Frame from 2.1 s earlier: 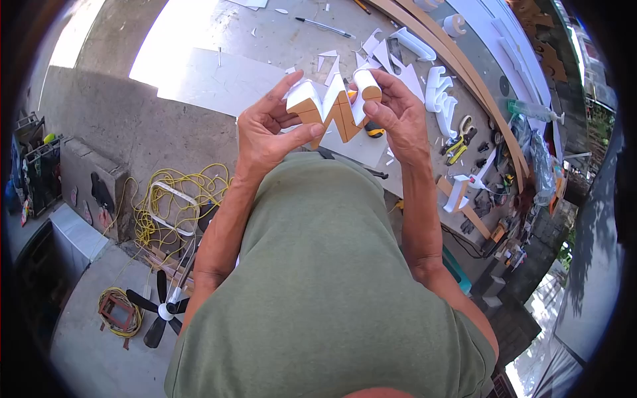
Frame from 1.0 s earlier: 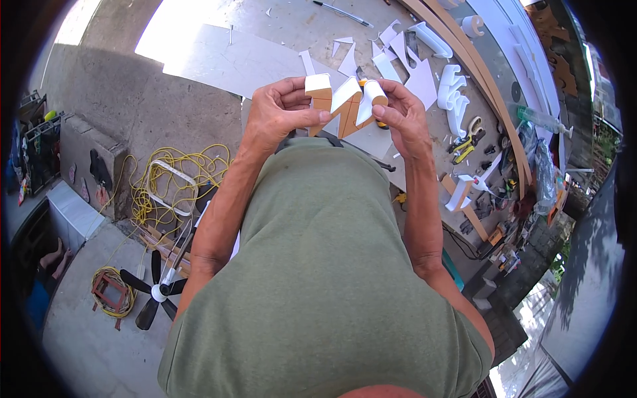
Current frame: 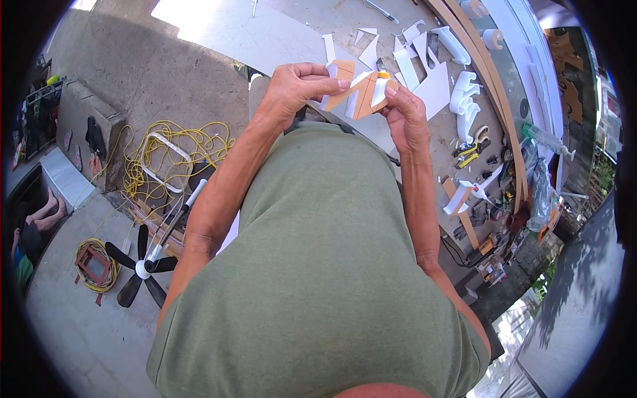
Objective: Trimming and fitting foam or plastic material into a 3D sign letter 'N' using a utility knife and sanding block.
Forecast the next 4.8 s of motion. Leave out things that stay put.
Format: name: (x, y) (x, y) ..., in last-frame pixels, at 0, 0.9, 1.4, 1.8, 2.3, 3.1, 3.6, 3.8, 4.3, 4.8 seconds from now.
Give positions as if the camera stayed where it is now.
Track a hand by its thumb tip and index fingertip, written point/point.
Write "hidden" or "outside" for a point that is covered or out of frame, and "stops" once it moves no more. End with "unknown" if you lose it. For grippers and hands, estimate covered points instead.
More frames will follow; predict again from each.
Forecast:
3D sign letter with brown face and white sides: (356, 91) (313, 100) (302, 104) (303, 99) (305, 102) (293, 105) (268, 74) (270, 68) (271, 73) (287, 107)
yellow and black utility knife: (384, 76) (384, 76) (384, 76) (384, 76) (387, 86) (345, 63) (342, 73) (345, 43) (305, 34) (328, 29)
left hand: (344, 89)/(328, 75) (294, 105)/(294, 97) (284, 102)/(286, 97) (287, 97)/(286, 91) (289, 101)/(286, 97) (279, 101)/(276, 96) (274, 66)/(267, 66) (277, 61)/(267, 57) (271, 65)/(273, 53) (275, 101)/(290, 83)
right hand: (389, 90)/(379, 82) (335, 99)/(336, 89) (321, 107)/(322, 101) (346, 99)/(358, 88) (390, 107)/(397, 93) (358, 82)/(356, 77) (354, 95)/(352, 82) (338, 59)/(345, 61) (290, 64)/(298, 52) (329, 78)/(323, 58)

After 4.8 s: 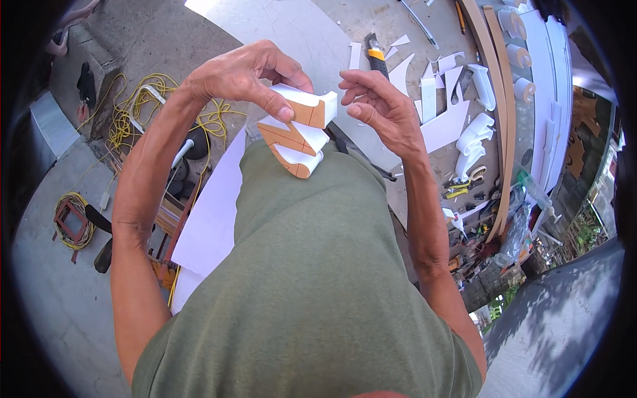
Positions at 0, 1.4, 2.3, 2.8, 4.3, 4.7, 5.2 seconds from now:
3D sign letter with brown face and white sides: (298, 130) (309, 147) (356, 139) (346, 145) (313, 123) (295, 107) (292, 102)
left hand: (287, 125)/(307, 98) (303, 150)/(320, 116) (353, 148)/(352, 77) (351, 147)/(344, 88) (316, 101)/(310, 84) (293, 89)/(295, 90) (292, 89)/(292, 92)
right hand: (351, 105)/(350, 76) (335, 156)/(345, 116) (386, 162)/(393, 117) (376, 158)/(382, 123) (340, 115)/(343, 106) (313, 91)/(318, 94) (310, 89)/(321, 88)

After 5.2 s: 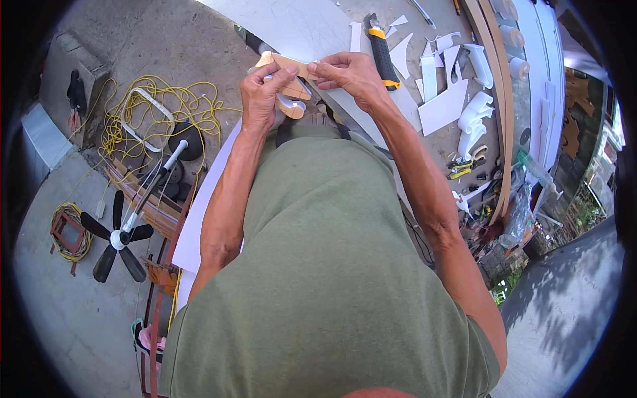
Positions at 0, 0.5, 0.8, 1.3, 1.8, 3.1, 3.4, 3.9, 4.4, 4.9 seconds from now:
3D sign letter with brown face and white sides: (292, 84) (294, 82) (294, 80) (295, 80) (298, 70) (292, 74) stops
yellow and black utility knife: (381, 55) (381, 55) (379, 52) (388, 74) (394, 84) (369, 87) (343, 79) (333, 76) stops
left hand: (291, 70)/(291, 73) (292, 67)/(287, 63) (290, 66)/(284, 60) (295, 67)/(284, 61) (303, 60)/(286, 52) (288, 62)/(279, 57) (282, 63)/(277, 58) (278, 63)/(273, 58) (283, 64)/(274, 59) (284, 65)/(275, 61)
right hand: (311, 68)/(320, 69) (376, 74)/(398, 61) (374, 71)/(392, 56) (396, 82)/(387, 73) (395, 89)/(382, 85) (369, 99)/(381, 96) (352, 89)/(365, 82) (342, 84)/(351, 76) (342, 84)/(351, 76) (349, 84)/(352, 76)

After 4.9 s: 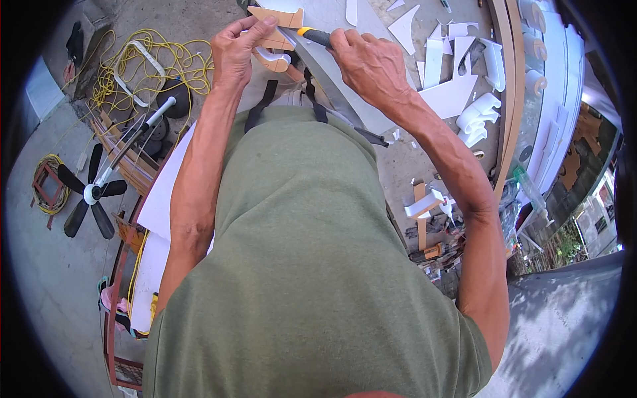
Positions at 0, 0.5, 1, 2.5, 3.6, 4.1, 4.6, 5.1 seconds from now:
yellow and black utility knife: (318, 37) (322, 37) (330, 37) (331, 31) (339, 29) (343, 25) (367, 35) (335, 41)
right hand: (338, 51)/(344, 43) (345, 50)/(347, 41) (352, 48)/(354, 43) (360, 41)/(353, 32) (368, 37)/(367, 31) (372, 30)/(373, 26) (378, 50)/(386, 46) (349, 54)/(359, 48)

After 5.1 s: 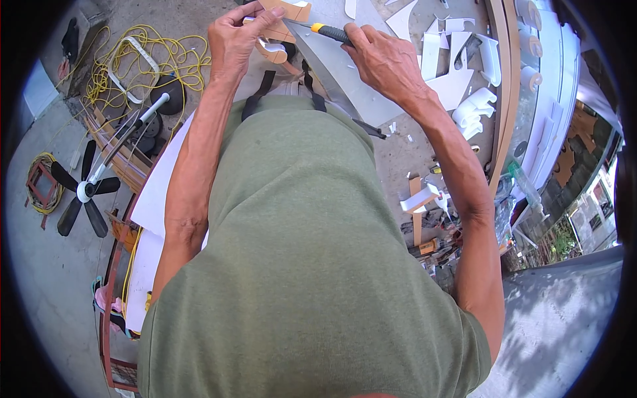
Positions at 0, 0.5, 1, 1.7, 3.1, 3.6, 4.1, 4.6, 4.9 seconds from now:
3D sign letter with brown face and white sides: (280, 28) outside (336, 12) outside hidden hidden hidden hidden hidden
flat white foam letter cutout: hidden hidden hidden (324, 6) outside stops
yellow and black utility knife: (333, 34) (399, 47) (383, 24) (368, 21) (347, 44) (334, 23) stops
left hand: (272, 14)/(265, 6) outside outside outside (298, 15)/outside (301, 16)/outside stops
right hand: (346, 47)/(357, 41) (384, 54)/(384, 50) (350, 22)/(366, 25) (338, 18)/(351, 21) (346, 30)/(339, 37) (327, 34)/(338, 26) stops

